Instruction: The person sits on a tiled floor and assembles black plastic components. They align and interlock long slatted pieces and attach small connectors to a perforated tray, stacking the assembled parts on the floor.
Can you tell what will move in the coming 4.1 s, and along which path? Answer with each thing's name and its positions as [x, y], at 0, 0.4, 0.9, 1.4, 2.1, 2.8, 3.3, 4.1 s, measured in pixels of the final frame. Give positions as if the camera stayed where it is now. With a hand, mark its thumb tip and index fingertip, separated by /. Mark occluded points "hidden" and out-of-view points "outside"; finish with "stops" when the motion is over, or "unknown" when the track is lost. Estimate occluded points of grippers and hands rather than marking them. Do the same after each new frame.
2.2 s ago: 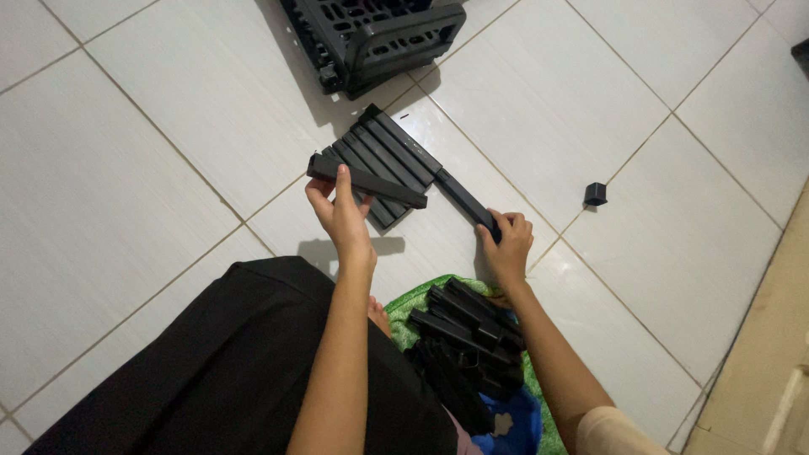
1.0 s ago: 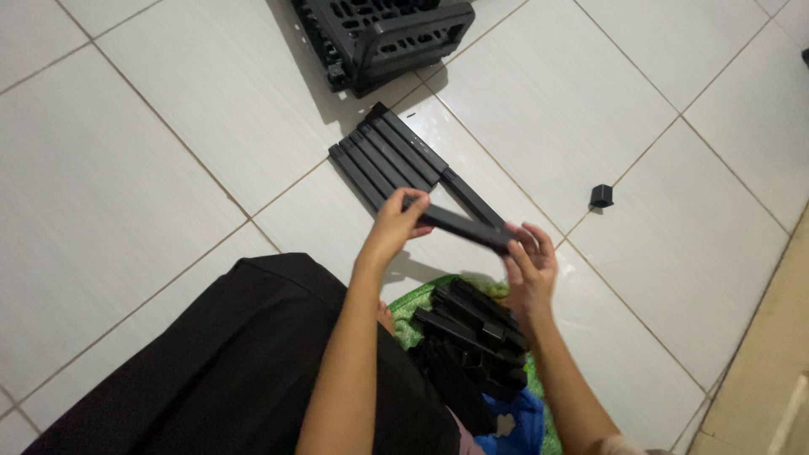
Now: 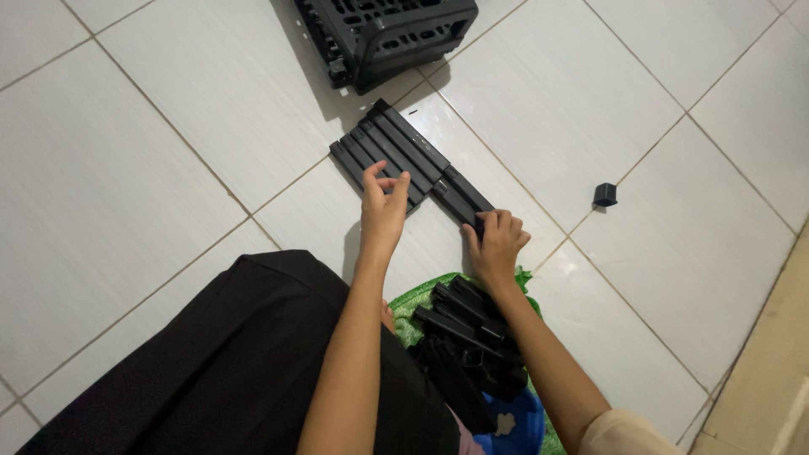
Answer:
black plastic bar: hidden hidden hidden [484, 282] [448, 225] [454, 229] stops
black plastic bar: hidden hidden hidden hidden [474, 291] [471, 282] [471, 279] [455, 278]
right hand: [463, 227]/[480, 215] [462, 224]/[480, 214] [456, 228]/[476, 219] [471, 278]/[473, 263] [440, 224]/[447, 203] [452, 290]/[463, 270] [461, 280]/[466, 270] [439, 270]/[451, 254]

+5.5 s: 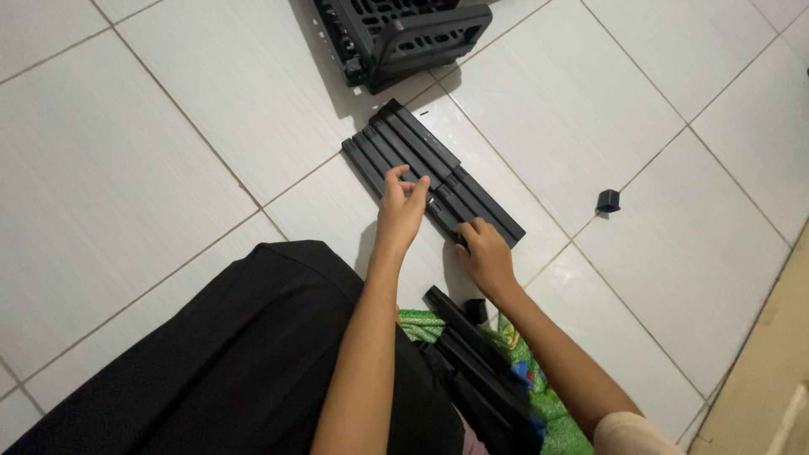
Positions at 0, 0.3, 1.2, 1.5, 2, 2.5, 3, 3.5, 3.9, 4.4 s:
black plastic bar: [465, 329] [465, 329] [481, 291] [502, 332] [475, 288] [442, 243] [447, 239] [449, 239] [449, 238] [451, 252]
left hand: [426, 179]/[406, 166] [428, 179]/[408, 168] [427, 183]/[408, 172] [428, 182]/[408, 169] [429, 182]/[409, 171] [427, 181]/[407, 171] [428, 183]/[409, 171] [411, 197]/[382, 190] [419, 223]/[391, 196] [414, 211]/[394, 194]
right hand: [456, 250]/[457, 230] [452, 247]/[457, 228] [458, 278]/[465, 274] [469, 317]/[478, 309] [449, 279]/[469, 270] [437, 255]/[444, 230] [446, 257]/[447, 246] [456, 263]/[452, 246] [454, 262]/[450, 247] [447, 349]/[447, 323]

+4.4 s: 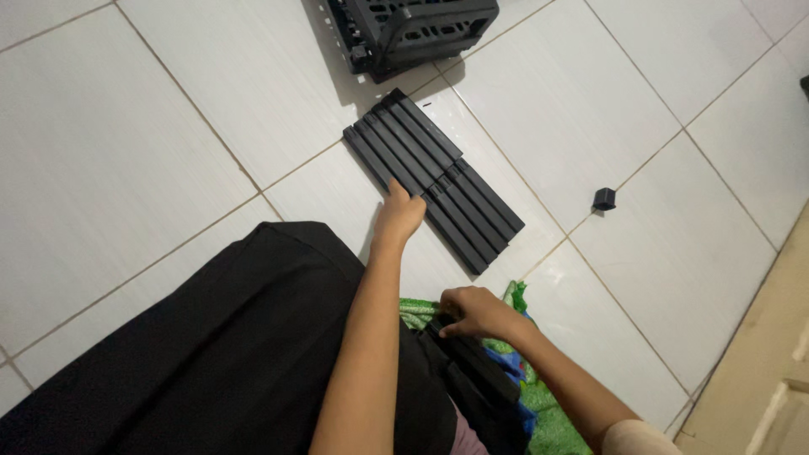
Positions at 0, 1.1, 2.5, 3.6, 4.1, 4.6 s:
black plastic bar: [470, 341] [446, 270] [441, 240] [444, 238] stops
left hand: [414, 198]/[394, 181] [395, 171]/[380, 159] [401, 202]/[375, 186] stops
right hand: [443, 335]/[444, 310] [418, 249]/[424, 220] [439, 268]/[443, 259] [446, 261]/[448, 255] [450, 257]/[450, 253] [435, 270]/[464, 216]

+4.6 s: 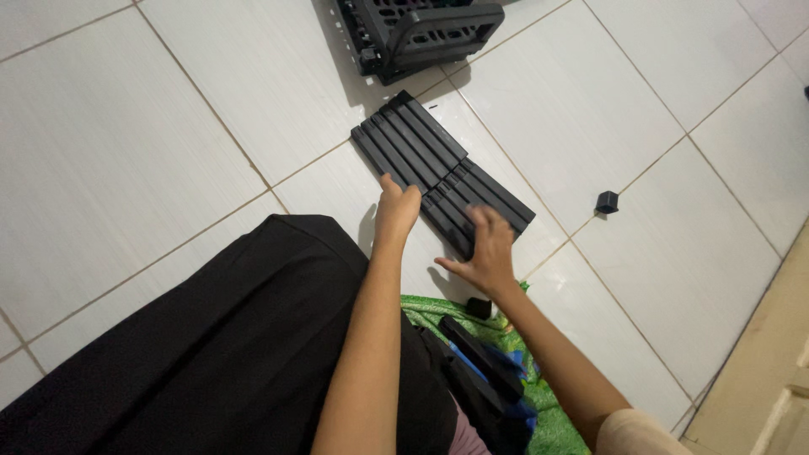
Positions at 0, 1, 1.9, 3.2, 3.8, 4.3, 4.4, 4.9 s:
black plastic bar: [482, 358] [482, 358] [472, 334] [432, 228] [448, 243] stops
black plastic bar: hidden hidden hidden hidden [477, 416] [515, 416] [521, 407] [456, 365]
black plastic bar: hidden hidden hidden hidden [449, 364] [482, 368] [490, 343] [455, 281]
black plastic bar: hidden hidden hidden hidden hidden [459, 345] [468, 326] [433, 266]
left hand: [411, 192]/[384, 176] [414, 188]/[384, 175] [410, 183]/[380, 170] [406, 185]/[380, 172] [410, 185]/[383, 170] [413, 186]/[390, 172] [427, 191]/[413, 180] [470, 242]/[466, 241]
right hand: [438, 263]/[468, 210] [443, 246]/[476, 186] [455, 321]/[456, 298] [424, 255]/[437, 249] [437, 371]/[448, 326] [463, 360]/[464, 324] [473, 329]/[477, 305] [455, 261]/[452, 247]

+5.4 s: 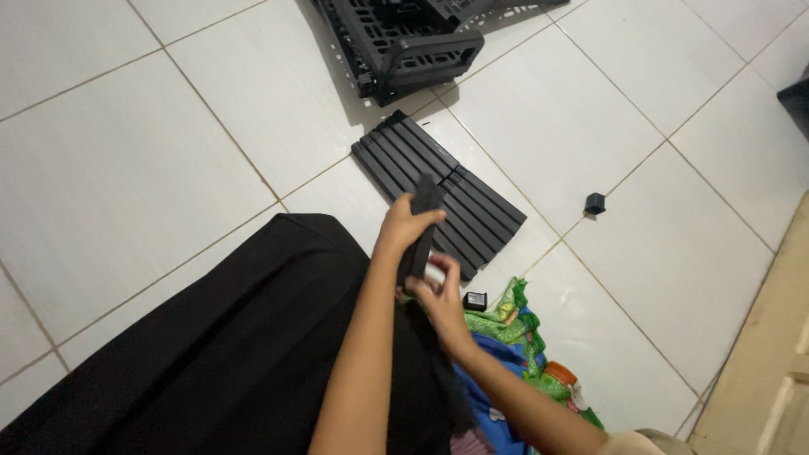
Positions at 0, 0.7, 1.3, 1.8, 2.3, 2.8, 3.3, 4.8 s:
black plastic bar: [443, 303] [429, 273] [360, 164] [367, 168] [373, 173] stops
black plastic bar: [422, 230] [341, 143] [310, 154] [358, 172] [422, 235] [422, 243] hidden [410, 228]
black plastic bar: [413, 240] [311, 144] [280, 158] [325, 167] [344, 167] [343, 170] [392, 191] [474, 187]
small black connector cap: [475, 301] [475, 301] [475, 301] [475, 301] [475, 301] hidden hidden [471, 283]
left hand: [442, 214]/[420, 199] [308, 108]/[293, 109] [264, 111]/[249, 119] [326, 116]/[317, 125] [345, 116]/[346, 130] [339, 115]/[351, 133] [379, 146]/[372, 158] [444, 249]/[442, 247]
right hand: [415, 282]/[431, 261] [412, 265]/[420, 235] [359, 177]/[356, 151] [373, 140]/[367, 140] [412, 216]/[420, 202] [415, 237]/[419, 224] [426, 209]/[423, 208] [464, 277]/[464, 264]

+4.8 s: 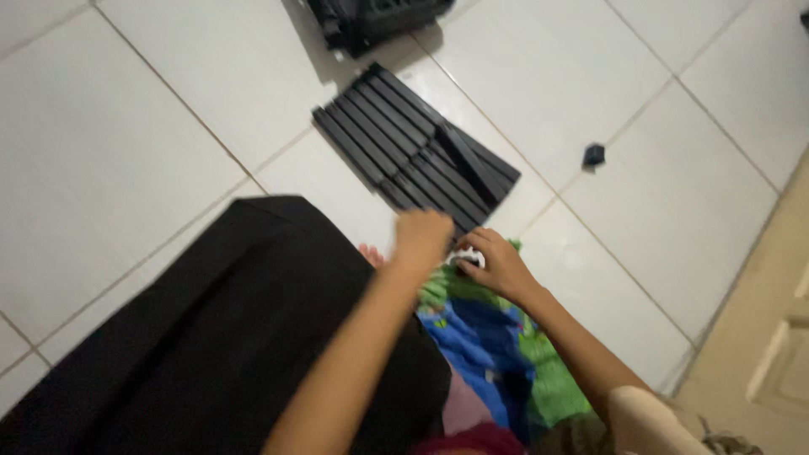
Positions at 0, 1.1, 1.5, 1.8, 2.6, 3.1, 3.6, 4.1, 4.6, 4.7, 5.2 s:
small black connector cap: [594, 155] [594, 155] [594, 155] [601, 139] [459, 182] [463, 196] [462, 194] [459, 187] [454, 179] stops
small black connector cap: [469, 259] [475, 264] [474, 261] [459, 201] [440, 198] [441, 202] [441, 209] [434, 208] [422, 207] stops
small black connector cap: hidden [539, 346] [625, 162] [594, 168] [477, 189] [469, 214] [451, 207] [451, 207] [451, 207] [451, 207] hidden
left hand: [437, 230]/[436, 228] [473, 277]/[473, 251] [474, 275]/[469, 250] [478, 197]/[460, 199] [440, 181]/[428, 178] [440, 180]/[431, 179] [443, 179]/[440, 179] [413, 187]/[402, 162] [229, 65]/[200, 40] [178, 70]/[159, 55] [144, 105]/[152, 98]
right hand: [460, 262]/[461, 247] [517, 369]/[515, 338] [618, 140]/[604, 143] [581, 143]/[602, 135] [456, 200]/[473, 189] [457, 199]/[485, 174] [467, 199]/[489, 179] [421, 169]/[434, 142] outside outside outside

